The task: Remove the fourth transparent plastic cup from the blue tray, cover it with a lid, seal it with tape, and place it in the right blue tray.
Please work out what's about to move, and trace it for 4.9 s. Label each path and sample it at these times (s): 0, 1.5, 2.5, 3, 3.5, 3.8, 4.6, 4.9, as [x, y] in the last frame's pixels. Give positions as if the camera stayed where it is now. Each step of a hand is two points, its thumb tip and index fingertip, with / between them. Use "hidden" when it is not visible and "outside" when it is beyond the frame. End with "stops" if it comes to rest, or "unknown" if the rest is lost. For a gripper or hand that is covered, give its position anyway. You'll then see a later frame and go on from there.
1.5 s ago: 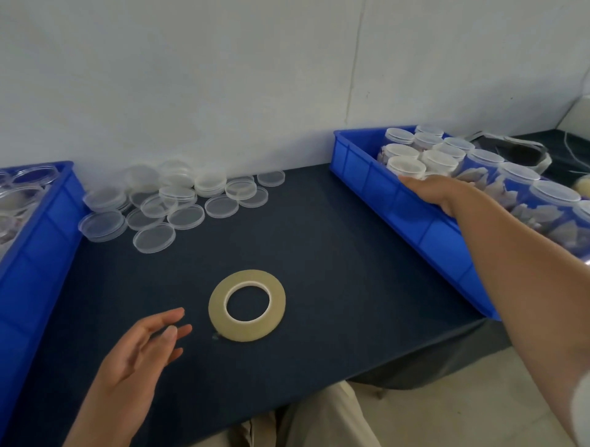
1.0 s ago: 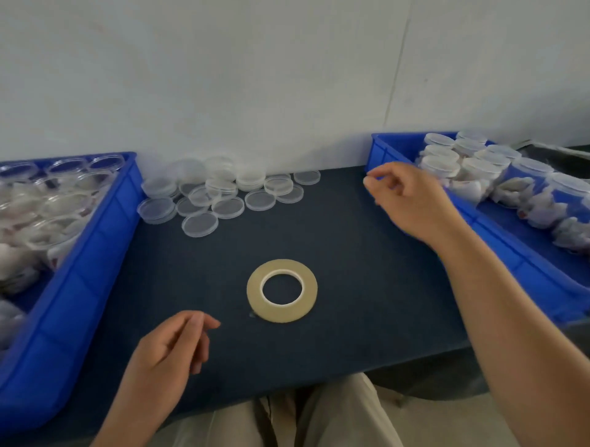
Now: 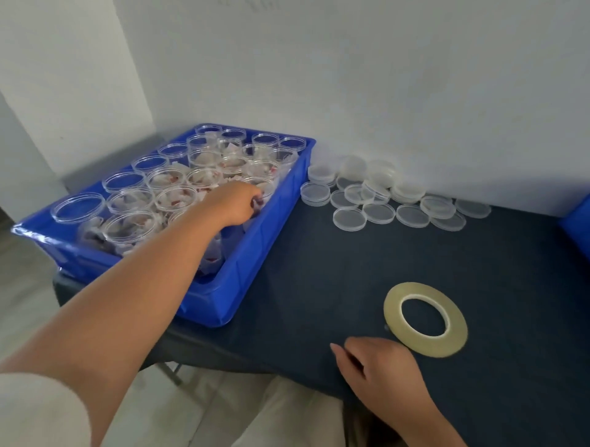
clear plastic cup with white packets: [258, 197] [373, 310] [386, 321] [387, 323] [391, 324] [389, 338] [387, 329] [382, 320]
round translucent plastic lid: [349, 218] [355, 219] [391, 297] [395, 309] [397, 308] [400, 323] [397, 311] [393, 305]
left hand: [249, 209]/[259, 206] [358, 227]/[341, 212] [409, 312]/[421, 261] [436, 342]/[413, 309] [423, 332]/[419, 277] [427, 332]/[422, 315] [418, 337]/[414, 294] [435, 339]/[402, 272]
right hand: [334, 345]/[362, 371] [339, 341]/[389, 283] [345, 329]/[389, 281] [348, 324]/[374, 296] [349, 331]/[384, 288] [350, 348]/[370, 299] [350, 340]/[384, 291] [342, 332]/[377, 284]

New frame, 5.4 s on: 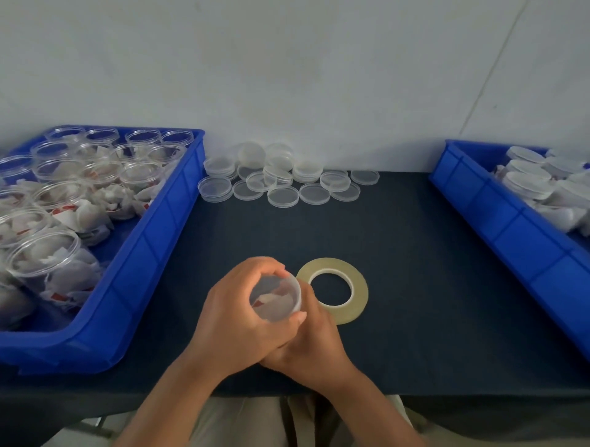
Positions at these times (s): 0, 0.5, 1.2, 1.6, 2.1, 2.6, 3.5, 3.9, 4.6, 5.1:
yellowish tape roll: [332, 290] [330, 293] [318, 299] [323, 301] [303, 293] [315, 284] [324, 292] [325, 292] [319, 281] [320, 297]
clear plastic cup with white packets: [276, 311] [250, 299] [243, 292] [243, 292] [248, 302] [261, 301] [273, 303] [271, 301] [267, 311] [269, 298]
round translucent plastic lid: [275, 296] [249, 274] [239, 273] [239, 273] [239, 272] [265, 259] [282, 264] [278, 263] [282, 269] [280, 269]
left hand: [304, 319]/[288, 273] [273, 301]/[253, 245] [309, 296]/[309, 280] [295, 304]/[292, 298] [287, 308]/[266, 264] [277, 278]/[250, 238] [299, 280]/[271, 239] [282, 271]/[273, 239] [262, 260]/[282, 257] [297, 278]/[266, 241]
right hand: [247, 335]/[272, 277] [313, 319]/[319, 306] [323, 321]/[312, 324] [312, 319]/[317, 277] [313, 310]/[297, 306] [316, 288]/[310, 308] [304, 282]/[303, 302] [304, 284]/[298, 290] [304, 280]/[297, 252] [302, 286]/[297, 263]

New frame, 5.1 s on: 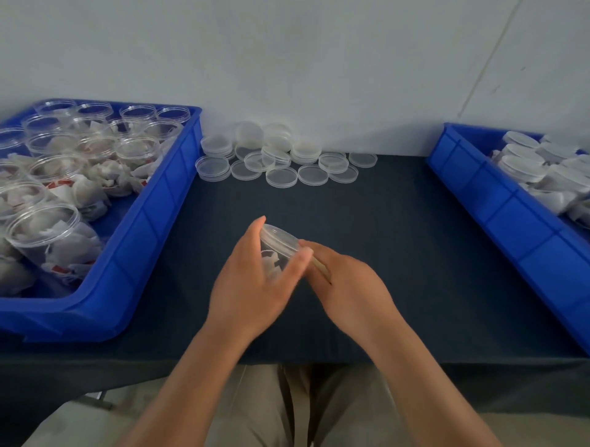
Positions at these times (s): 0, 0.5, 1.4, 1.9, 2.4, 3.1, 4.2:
yellowish tape roll: [321, 269] [332, 259] [314, 263] [329, 246] [329, 251] [325, 270] [320, 266]
clear plastic cup with white packets: [271, 269] [274, 275] [265, 272] [273, 283] [280, 305] [271, 289] [271, 272]
round translucent plastic lid: [282, 241] [288, 239] [276, 235] [288, 245] [284, 261] [282, 250] [279, 237]
left hand: [299, 250]/[268, 215] [276, 224]/[285, 221] [278, 225]/[271, 225] [272, 221]/[282, 232] [312, 277]/[284, 232] [280, 251]/[272, 231] [275, 225]/[273, 219]
right hand: [304, 259]/[298, 238] [327, 259]/[320, 234] [305, 271]/[305, 239] [313, 255]/[302, 241] [300, 263]/[293, 249] [319, 265]/[310, 242] [300, 269]/[304, 233]

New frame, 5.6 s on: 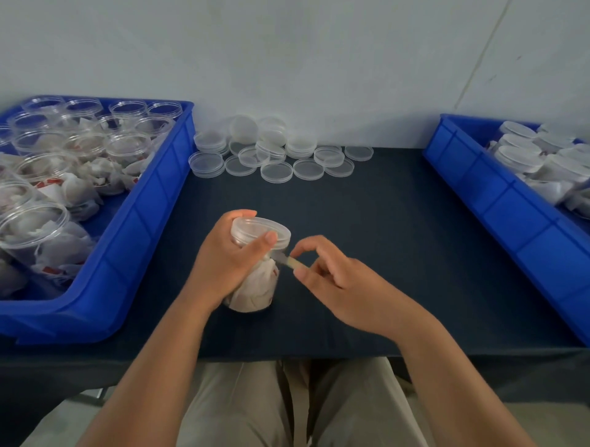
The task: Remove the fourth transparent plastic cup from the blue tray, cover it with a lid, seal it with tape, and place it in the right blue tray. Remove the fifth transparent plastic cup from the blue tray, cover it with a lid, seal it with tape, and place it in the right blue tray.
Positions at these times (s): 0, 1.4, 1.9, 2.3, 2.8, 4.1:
yellowish tape roll: [302, 268] [343, 263] stops
clear plastic cup with white packets: [255, 271] [274, 291] [297, 317] [403, 265] [587, 199] hidden
round translucent plastic lid: [261, 231] [268, 241] [305, 264] [428, 213] outside hidden
left hand: [273, 234]/[256, 211] [274, 235]/[272, 217] [298, 257]/[300, 231] [298, 218]/[302, 187] [259, 239]/[266, 234] [212, 264]/[221, 264]
right hand: [298, 268]/[292, 258] [319, 224]/[302, 223] [314, 280]/[299, 248] [408, 249]/[388, 209] [563, 192]/[588, 180] [258, 270]/[248, 282]

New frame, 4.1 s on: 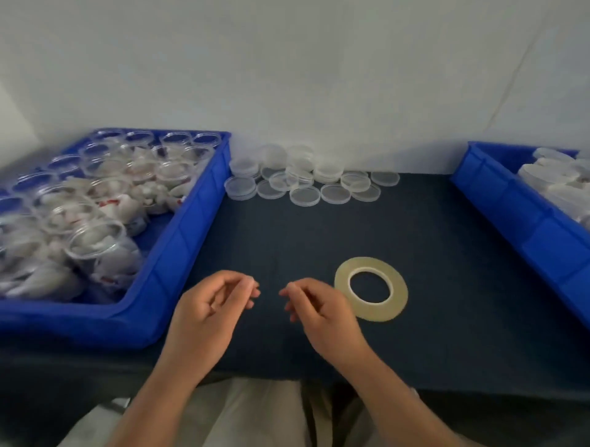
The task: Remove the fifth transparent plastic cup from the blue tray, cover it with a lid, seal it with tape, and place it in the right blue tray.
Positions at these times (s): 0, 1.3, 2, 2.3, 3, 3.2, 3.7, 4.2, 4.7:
clear plastic cup with white packets: [104, 258] [111, 201] [312, 289] [312, 286] [311, 284] [311, 285] [326, 285] [308, 311] [318, 291]
round translucent plastic lid: [305, 195] [305, 195] [305, 195] [310, 201] [281, 249] [313, 258] [323, 268] [310, 293] [311, 273]
left hand: [252, 281]/[259, 280] [128, 209]/[114, 156] [306, 208]/[311, 202] [315, 216]/[306, 201] [266, 215]/[273, 220] [300, 234]/[302, 224] [359, 307]/[333, 255] [339, 312]/[338, 301] [367, 304]/[314, 236]
right hand: [290, 288]/[281, 299] [278, 310]/[273, 322] [281, 323]/[324, 259] [280, 319]/[322, 257] [280, 314]/[320, 262] [281, 314]/[318, 261] [288, 305]/[304, 273] [283, 329]/[293, 284] [292, 298]/[308, 272]

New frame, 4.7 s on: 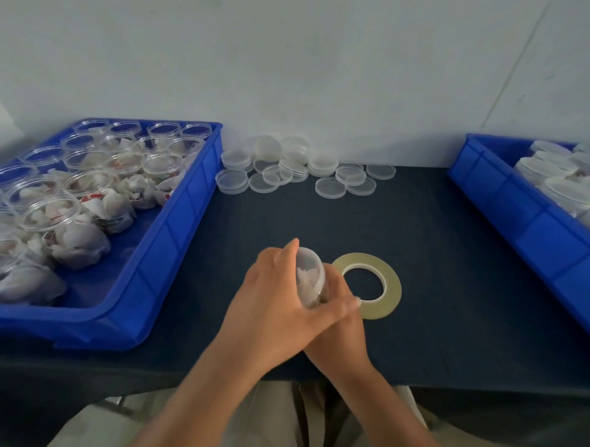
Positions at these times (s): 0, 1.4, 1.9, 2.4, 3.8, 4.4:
yellowish tape roll: [365, 286] [365, 286] [363, 277] [354, 301] [343, 276] [342, 274]
clear plastic cup with white packets: [308, 290] [286, 297] [288, 276] [288, 276] [294, 279] [293, 281]
round translucent plastic lid: [301, 273] [285, 278] [287, 254] [287, 254] [297, 244] [299, 247]
left hand: [358, 305]/[304, 233] [312, 314]/[269, 232] [313, 286]/[284, 241] [339, 288]/[335, 289] [314, 260]/[292, 232] [305, 253]/[290, 230]
right hand: [281, 298]/[298, 271] [311, 328]/[329, 262] [362, 296]/[363, 307] [345, 332]/[353, 328] [328, 266]/[320, 278] [323, 262]/[318, 274]

